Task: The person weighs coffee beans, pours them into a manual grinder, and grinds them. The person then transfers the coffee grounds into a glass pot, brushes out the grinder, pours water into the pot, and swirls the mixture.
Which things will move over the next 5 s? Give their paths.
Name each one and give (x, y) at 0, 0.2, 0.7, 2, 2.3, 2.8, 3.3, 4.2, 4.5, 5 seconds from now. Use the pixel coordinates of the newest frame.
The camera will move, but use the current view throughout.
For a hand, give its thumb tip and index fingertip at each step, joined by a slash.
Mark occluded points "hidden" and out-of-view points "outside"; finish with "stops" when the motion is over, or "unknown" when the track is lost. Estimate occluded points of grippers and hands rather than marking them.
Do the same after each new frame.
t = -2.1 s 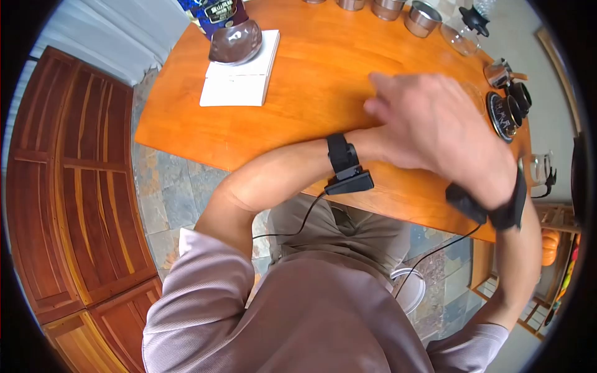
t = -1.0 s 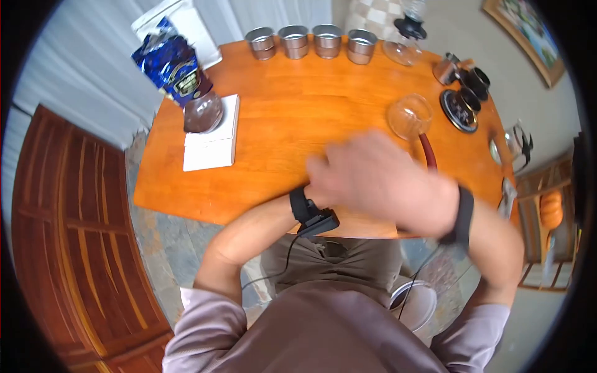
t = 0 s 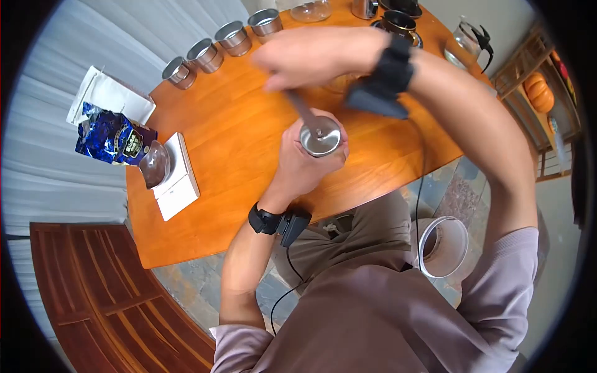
manual coffee grinder with steel crank: (320, 137) (319, 133) (309, 144) (326, 135) (328, 137) (332, 140) (340, 134) (337, 145) (336, 140) (325, 144)
left hand: (348, 148)/(339, 134) (341, 147)/(333, 127) (338, 154)/(334, 139) (350, 152)/(343, 133) (387, 150)/(380, 136) (356, 157)/(347, 138) (357, 148)/(354, 132) (362, 159)/(357, 143) (354, 154)/(349, 132) (351, 155)/(348, 141)
right hand: (273, 88)/(277, 69) (374, 95)/(380, 81) (244, 156)/(232, 136) (406, 183)/(413, 166) (296, 194)/(296, 178) (408, 173)/(416, 152) (280, 92)/(283, 77) (267, 113)/(278, 92) (415, 164)/(430, 146) (263, 114)/(260, 99)

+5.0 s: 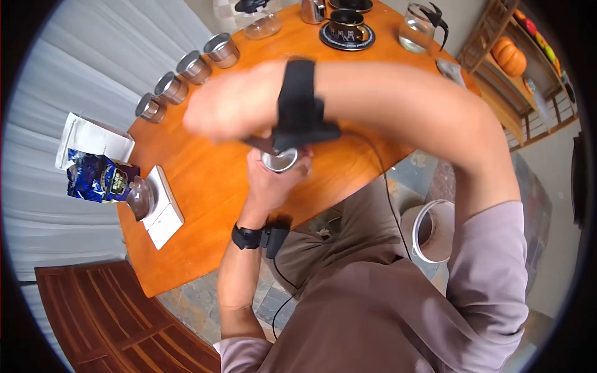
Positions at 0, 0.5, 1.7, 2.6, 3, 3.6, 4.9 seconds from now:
manual coffee grinder with steel crank: (280, 157) (278, 152) (275, 156) (271, 151) (273, 144) (261, 145) (270, 133)
left hand: (308, 162)/(302, 149) (313, 163)/(300, 146) (304, 158)/(294, 141) (304, 157)/(294, 140) (305, 150)/(289, 132) (287, 149)/(275, 133) (279, 206)/(256, 221)
right hand: (218, 140)/(214, 126) (321, 245)/(315, 233) (216, 139)/(214, 121) (216, 118)/(222, 101) (340, 200)/(345, 191) (286, 83)/(306, 75) (255, 162)/(251, 127)

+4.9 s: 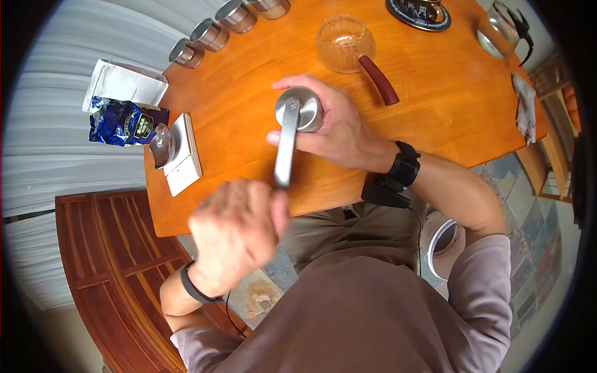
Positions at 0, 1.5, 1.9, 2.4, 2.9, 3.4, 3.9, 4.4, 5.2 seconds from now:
manual coffee grinder with steel crank: (299, 110) (316, 128) (327, 102) (319, 123) (329, 118) (312, 139) (323, 128) (315, 138) (314, 118)
left hand: (290, 198)/(260, 209) (288, 55)/(286, 56) (370, 158)/(355, 151) (253, 95)/(254, 94) (411, 122)/(419, 105) (246, 92)/(233, 93) (393, 202)/(376, 208) (247, 91)/(232, 102) (339, 214)/(314, 215)
right hand: (275, 140)/(279, 96) (288, 163)/(296, 133) (293, 130)/(301, 104) (291, 156)/(303, 120) (298, 150)/(299, 122) (298, 167)/(299, 137) (302, 163)/(303, 134) (302, 168)/(303, 139) (299, 145)/(306, 112)

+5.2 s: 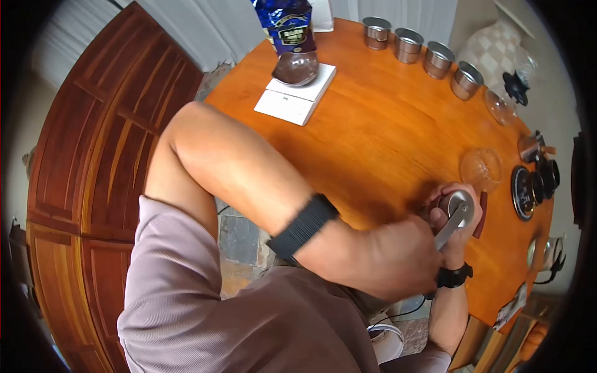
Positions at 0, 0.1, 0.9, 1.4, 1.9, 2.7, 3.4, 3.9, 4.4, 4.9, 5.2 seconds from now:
manual coffee grinder with steel crank: (457, 207) (457, 208) (468, 209) (445, 214) (453, 208) (441, 215) (429, 220) (447, 215) (442, 220) (416, 225) (445, 220)
left hand: (407, 270)/(397, 258) (405, 255)/(382, 239) (445, 254)/(454, 243) (420, 146)/(408, 132) (458, 268)/(466, 263) (468, 250)/(481, 240) (462, 162)/(476, 152) (395, 251)/(375, 237) (463, 298)/(462, 283) (447, 148)/(443, 143) (466, 285)/(469, 276)
right hand: (431, 208)/(445, 192) (430, 209)/(444, 191) (432, 220)/(437, 206) (421, 222)/(431, 207) (425, 222)/(425, 214) (428, 218)/(434, 217) (410, 225)/(424, 211) (422, 223)/(434, 210) (422, 223)/(431, 218) (398, 234)/(411, 219) (411, 232)/(420, 220)

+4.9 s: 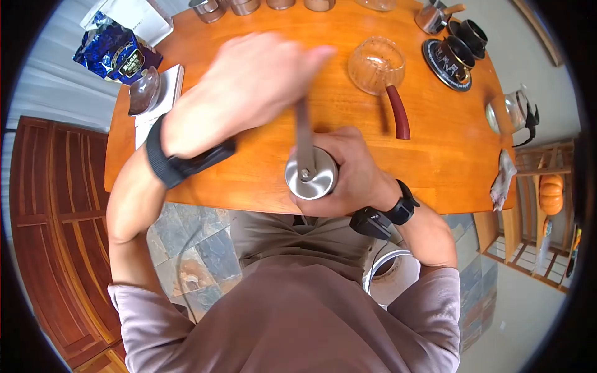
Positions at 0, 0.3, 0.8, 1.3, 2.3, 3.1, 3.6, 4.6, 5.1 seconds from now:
manual coffee grinder with steel crank: (311, 173) (343, 149) (314, 164) (344, 138) (318, 177) (308, 177) (347, 133) (309, 180) (341, 148)
left hand: (301, 70)/(297, 68) (415, 209)/(411, 198) (275, 73)/(269, 70) (303, 225)/(282, 231) (312, 67)/(301, 69) (245, 112)/(235, 109) (329, 222)/(291, 225) (261, 97)/(249, 92) (287, 209)/(253, 213)
right hand: (296, 194)/(299, 171) (315, 181)/(316, 163) (306, 183)/(308, 158) (320, 163)/(327, 142) (307, 200)/(309, 177) (302, 190)/(307, 163) (323, 159)/(330, 135) (303, 200)/(300, 171) (322, 174)/(325, 145)

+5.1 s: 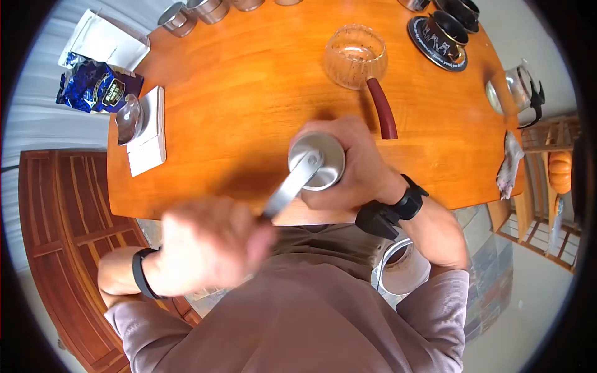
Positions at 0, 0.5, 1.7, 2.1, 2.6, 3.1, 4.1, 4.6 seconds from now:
manual coffee grinder with steel crank: (316, 161) (321, 171) (322, 154) (317, 168) (312, 184) (323, 157) (327, 161) (331, 166)
left hand: (267, 230)/(234, 238) (373, 257)/(330, 279) (271, 213)/(230, 220) (405, 174)/(398, 150) (233, 155)/(218, 143) (339, 253)/(298, 263) (336, 192)/(347, 156) (331, 208)/(340, 175)
right hand: (298, 193)/(297, 162) (303, 193)/(302, 172) (301, 185)/(299, 156) (278, 192)/(275, 173) (297, 208)/(293, 182) (301, 182)/(302, 161) (258, 250)/(238, 225) (302, 54)/(319, 53)

